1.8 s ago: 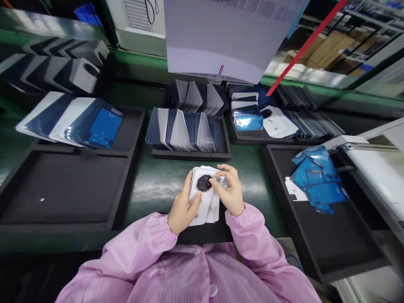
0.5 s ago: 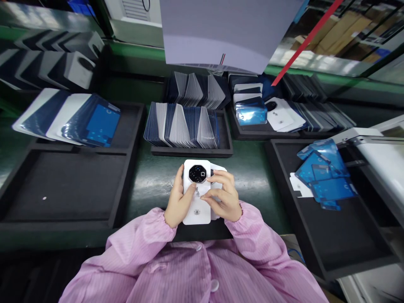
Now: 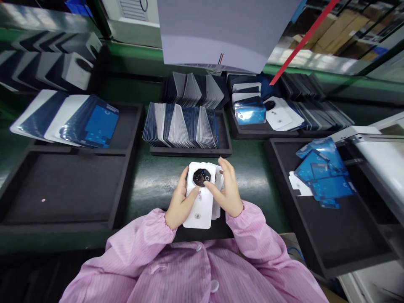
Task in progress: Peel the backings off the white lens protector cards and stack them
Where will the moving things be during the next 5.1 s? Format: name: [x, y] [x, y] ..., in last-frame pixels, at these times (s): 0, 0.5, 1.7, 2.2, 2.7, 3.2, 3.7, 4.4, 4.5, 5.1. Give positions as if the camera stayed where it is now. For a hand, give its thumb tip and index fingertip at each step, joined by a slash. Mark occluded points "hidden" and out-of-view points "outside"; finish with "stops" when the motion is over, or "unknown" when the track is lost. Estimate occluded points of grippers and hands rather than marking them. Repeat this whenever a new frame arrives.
white phone back cover: [199, 195] [201, 196] [224, 190] [219, 178] [219, 178] [219, 178] [219, 178] [219, 178] [219, 178] hidden
white phone back cover: hidden hidden [192, 190] [199, 195] [201, 197] [199, 195] [199, 194] [199, 194] [199, 194] [212, 188]
left hand: [198, 185]/[188, 166] [198, 186]/[189, 167] [187, 176]/[180, 163] [198, 186]/[190, 166] [200, 191]/[193, 170] [197, 185]/[191, 165] stops
right hand: [206, 182]/[214, 163] [207, 181]/[211, 165] [228, 171]/[234, 160] [215, 177]/[217, 171] [213, 179]/[214, 182] [202, 200]/[201, 204] [202, 202]/[198, 205] [204, 201]/[199, 202] [205, 198]/[200, 199] [222, 175]/[233, 160]

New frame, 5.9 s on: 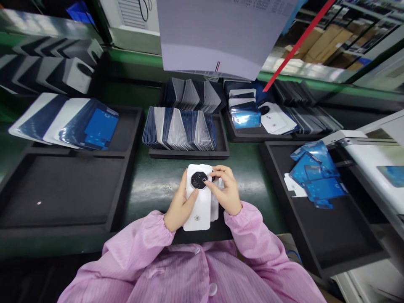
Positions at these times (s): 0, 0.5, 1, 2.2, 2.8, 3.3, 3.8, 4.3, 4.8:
white phone back cover: [198, 197] [199, 197] [195, 193] [196, 193] [232, 177] [220, 186] [216, 175] stops
left hand: [197, 188]/[187, 168] [197, 190]/[188, 169] [194, 184]/[185, 165] [194, 185]/[185, 166] [192, 183]/[180, 166] [190, 181]/[180, 166] unknown
right hand: [208, 180]/[210, 176] [208, 181]/[209, 182] [200, 200]/[196, 203] [203, 194]/[201, 188] [240, 168]/[257, 158] [224, 171]/[231, 159] [207, 182]/[211, 177] [206, 188]/[206, 191] [200, 196]/[199, 196]

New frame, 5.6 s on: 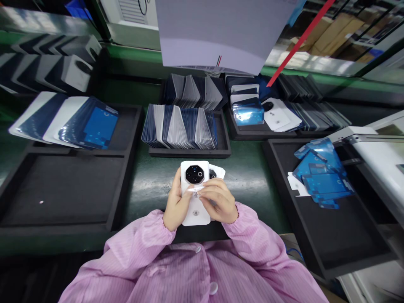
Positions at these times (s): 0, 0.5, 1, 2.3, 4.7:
white phone back cover: [196, 193] [196, 193] [196, 193] [197, 193] [198, 201]
left hand: [193, 184]/[186, 165] [194, 184]/[186, 165] [194, 186]/[185, 166] [198, 193]/[190, 169] [195, 187]/[185, 167]
right hand: [202, 197]/[199, 195] [206, 192]/[201, 189] [203, 195]/[199, 193] [196, 208]/[192, 194] unknown

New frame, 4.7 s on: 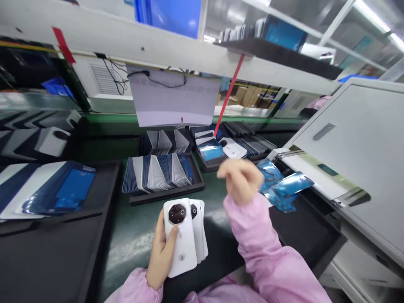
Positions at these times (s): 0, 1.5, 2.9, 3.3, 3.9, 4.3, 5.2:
white phone back cover: [181, 237] [181, 231] [179, 227] [177, 228] [179, 229] [180, 232] [206, 175]

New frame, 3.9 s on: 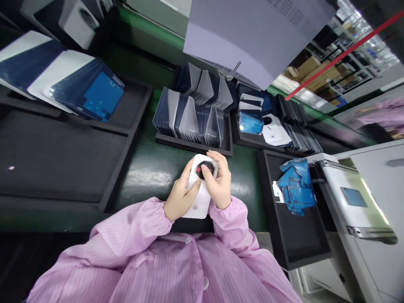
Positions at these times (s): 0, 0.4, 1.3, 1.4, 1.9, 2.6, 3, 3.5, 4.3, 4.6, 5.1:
white phone back cover: [200, 186] [199, 189] [238, 148] [238, 137] [225, 132] stops
white phone back cover: hidden hidden [236, 205] [236, 207] [237, 209] [241, 201] [239, 194] [234, 186] stops
right hand: [205, 165]/[206, 154] [212, 165]/[220, 152] [251, 145]/[250, 138] [246, 133]/[246, 128] [235, 131]/[228, 130] [213, 172]/[218, 171] [212, 180]/[212, 183] [210, 192]/[209, 191] [210, 194]/[208, 191] [209, 193]/[208, 191] [213, 190]/[211, 187]

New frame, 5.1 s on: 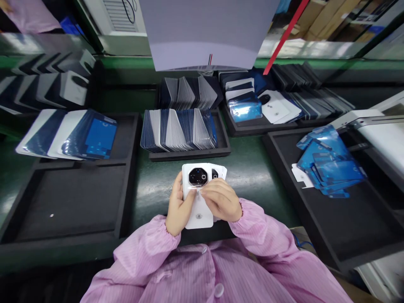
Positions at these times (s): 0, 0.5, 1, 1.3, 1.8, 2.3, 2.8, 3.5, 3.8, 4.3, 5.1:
white phone back cover: [198, 195] [223, 185] [214, 211] [214, 211] hidden hidden hidden hidden hidden hidden hidden
white phone back cover: hidden [193, 193] [195, 194] [201, 198] [197, 196] [197, 196] [198, 196] [211, 187] [201, 198] [215, 195] hidden
stack of white phone back covers: [221, 177] [221, 177] [221, 177] [221, 177] [221, 177] [221, 177] [221, 177] [221, 177] [210, 212] [218, 206] [228, 209]
left hand: [196, 186]/[185, 170] [189, 183]/[180, 169] [193, 184]/[184, 167] [201, 193]/[195, 173] [195, 185]/[187, 169] [195, 186]/[186, 169] [195, 187]/[186, 170] [194, 185]/[188, 167] [201, 215]/[187, 189] [219, 222]/[208, 191] [207, 212]/[208, 195]
right hand: [206, 196]/[199, 195] [237, 162]/[238, 158] [213, 175]/[215, 168] [210, 179]/[214, 179] [205, 200]/[199, 202] [205, 201]/[198, 203] [206, 202]/[199, 202] [221, 172]/[222, 163] [205, 177]/[205, 171] [208, 181]/[214, 174] [229, 206]/[228, 184]

